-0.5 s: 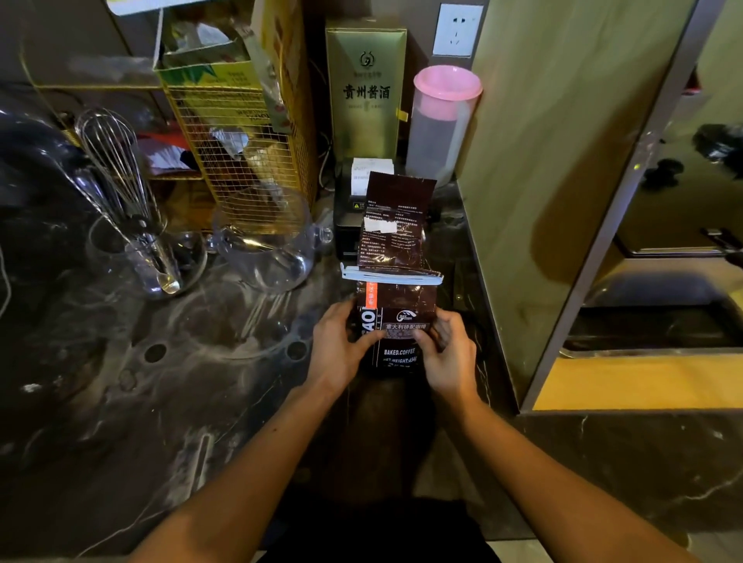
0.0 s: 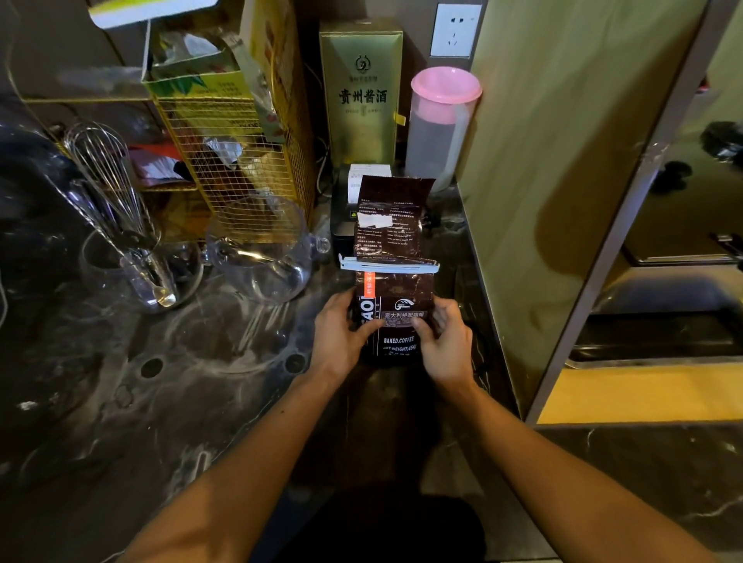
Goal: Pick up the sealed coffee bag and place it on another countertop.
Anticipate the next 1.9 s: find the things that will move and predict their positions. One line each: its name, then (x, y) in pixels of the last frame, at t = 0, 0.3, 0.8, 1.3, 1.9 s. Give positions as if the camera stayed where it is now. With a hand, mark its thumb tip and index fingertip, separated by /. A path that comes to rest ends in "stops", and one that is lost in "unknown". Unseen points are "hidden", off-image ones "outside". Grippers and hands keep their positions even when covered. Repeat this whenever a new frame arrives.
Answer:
dark brown coffee bag with sealing clip: (392, 276) (395, 265) stops
left hand: (385, 320)/(366, 290) (383, 309)/(366, 280) (391, 310)/(358, 270) (390, 314)/(357, 275) (378, 315)/(353, 280)
right hand: (415, 322)/(426, 300) (412, 309)/(424, 288) (407, 311)/(433, 282) stops

